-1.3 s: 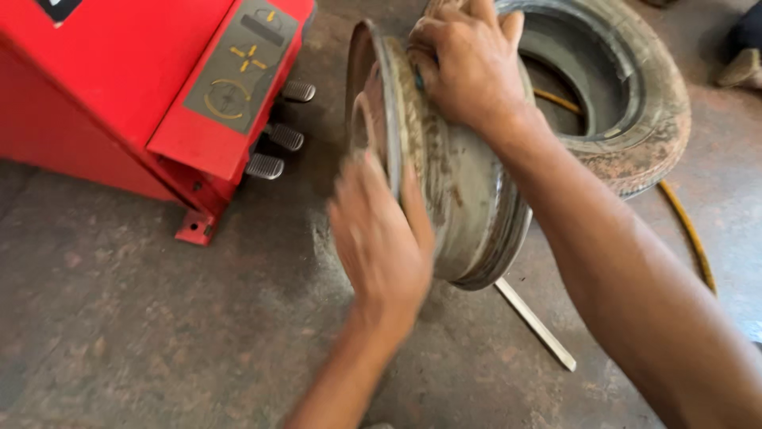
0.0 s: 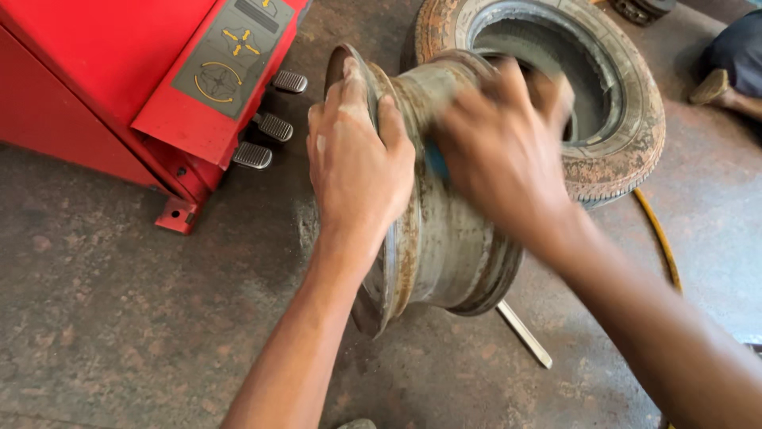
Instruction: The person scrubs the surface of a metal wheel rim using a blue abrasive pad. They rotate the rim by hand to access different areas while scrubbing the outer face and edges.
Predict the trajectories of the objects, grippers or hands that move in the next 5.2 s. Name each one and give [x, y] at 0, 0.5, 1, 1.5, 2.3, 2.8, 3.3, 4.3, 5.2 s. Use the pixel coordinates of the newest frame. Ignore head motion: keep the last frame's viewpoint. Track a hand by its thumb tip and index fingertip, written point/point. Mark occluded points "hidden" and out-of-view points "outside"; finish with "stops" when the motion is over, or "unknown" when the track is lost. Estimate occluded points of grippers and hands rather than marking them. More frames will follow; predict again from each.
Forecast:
blue abrasive pad: [441, 160] hidden hidden hidden [442, 207] [443, 199] [425, 197] hidden [421, 233]
left hand: [389, 99]/[351, 57] [390, 92]/[355, 61] [386, 67]/[352, 44] [382, 83]/[352, 52] [389, 98]/[353, 57] [358, 65]/[343, 59] [366, 70]/[354, 59] [360, 75]/[342, 57] [351, 57]/[338, 46]
right hand: [440, 124]/[439, 126] [405, 78]/[408, 71] [432, 159]/[434, 152] [432, 171]/[426, 153] [427, 214]/[456, 171] [440, 217]/[453, 184] [428, 196]/[431, 183] [406, 122]/[410, 123] [415, 215]/[413, 182]

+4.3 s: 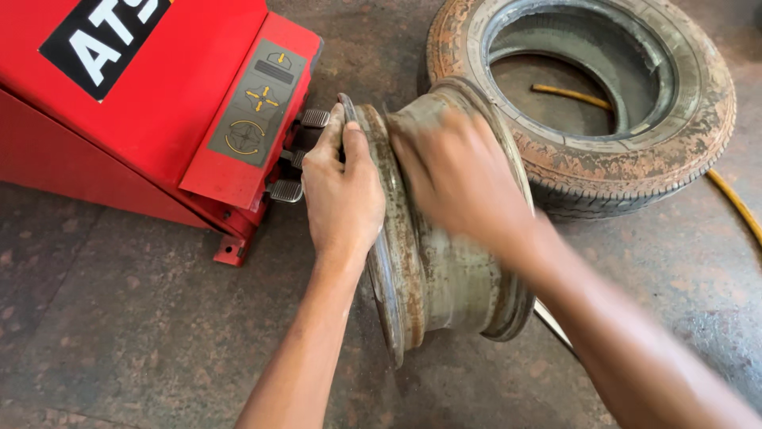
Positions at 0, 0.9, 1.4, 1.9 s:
rusty metal wheel rim: [431, 220] [431, 206] [433, 216] [439, 203]
blue abrasive pad: hidden [429, 262] [430, 240] [431, 217]
left hand: [352, 120]/[342, 102] [346, 103]/[341, 91] [347, 114]/[338, 95] [351, 94]/[344, 88]
right hand: [404, 155]/[414, 153] [421, 245]/[418, 212] [411, 172]/[406, 156] [452, 215]/[442, 180]

